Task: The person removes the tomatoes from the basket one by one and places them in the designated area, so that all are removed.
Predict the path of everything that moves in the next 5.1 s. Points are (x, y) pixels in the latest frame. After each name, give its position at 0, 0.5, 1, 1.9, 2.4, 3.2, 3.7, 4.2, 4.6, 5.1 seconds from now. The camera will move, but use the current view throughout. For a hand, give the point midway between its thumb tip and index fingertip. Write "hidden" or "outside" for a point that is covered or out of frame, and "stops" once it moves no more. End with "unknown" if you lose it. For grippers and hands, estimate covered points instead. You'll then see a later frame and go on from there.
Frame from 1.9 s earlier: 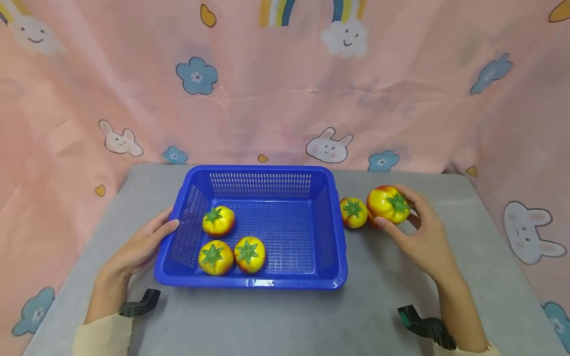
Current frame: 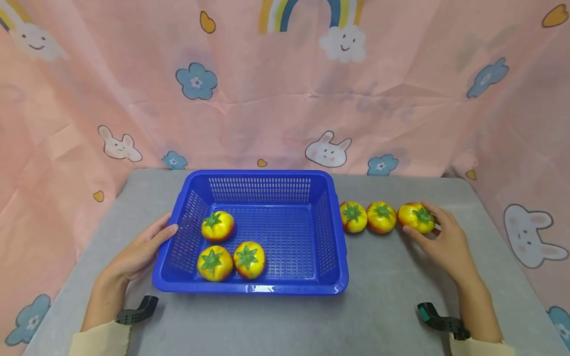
right hand: (420, 215) (416, 219) (416, 218) (407, 209) (374, 212) (331, 209) (310, 207) (294, 204) (272, 206) (250, 235)

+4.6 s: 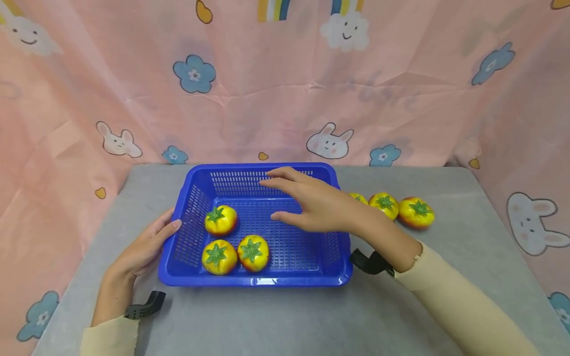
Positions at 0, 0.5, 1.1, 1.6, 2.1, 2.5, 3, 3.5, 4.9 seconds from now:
yellow-red tomato: (253, 253) (253, 253) (251, 255) (251, 252) (254, 241) (264, 224) (282, 210) (321, 203) (365, 229)
right hand: (276, 200) (254, 229) (253, 254) (255, 253) (255, 243) (263, 228) (285, 211) (328, 202) (370, 228)

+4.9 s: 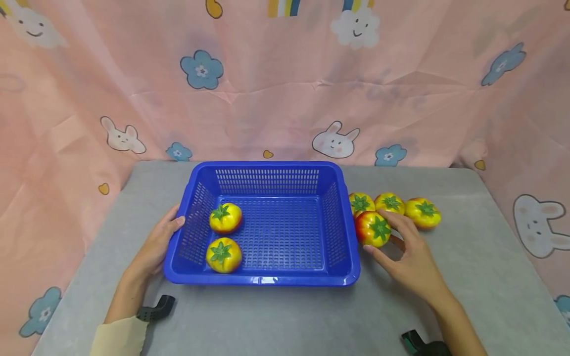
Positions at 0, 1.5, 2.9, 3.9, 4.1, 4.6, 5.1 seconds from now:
right hand: (377, 228) (373, 236) (382, 230) (353, 212) (341, 212) (313, 205) (285, 199)

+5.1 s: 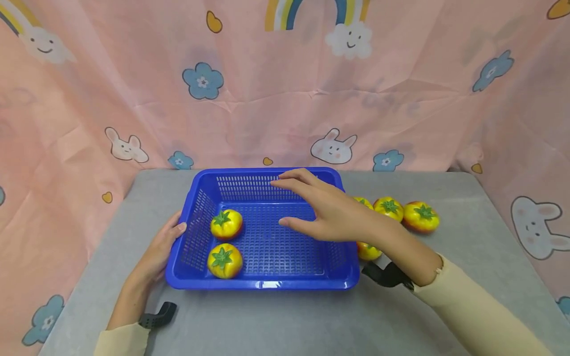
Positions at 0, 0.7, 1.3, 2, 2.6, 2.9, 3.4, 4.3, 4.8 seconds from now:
right hand: (284, 204) (249, 196) (232, 208) (231, 214) (232, 218) (232, 218) (234, 224) (237, 227) (240, 218)

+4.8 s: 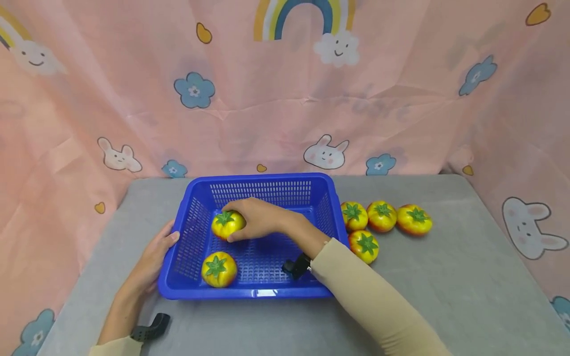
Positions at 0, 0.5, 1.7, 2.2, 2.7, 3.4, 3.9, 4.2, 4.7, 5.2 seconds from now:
yellow-red tomato: (228, 224) (241, 211) (311, 210) (333, 218) (361, 226) (379, 234) (390, 232) (394, 235) (395, 240) (391, 245)
right hand: (233, 225) (247, 211) (319, 210) (342, 218) (368, 225) (384, 234) (395, 233) (400, 235) (403, 240) (398, 245)

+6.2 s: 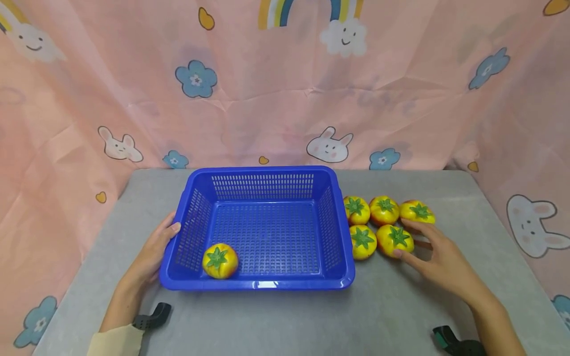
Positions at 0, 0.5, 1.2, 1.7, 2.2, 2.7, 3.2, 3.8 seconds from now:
right hand: (403, 237) (406, 232) (382, 223) (343, 215) (296, 213) (255, 218) (229, 235) (216, 244)

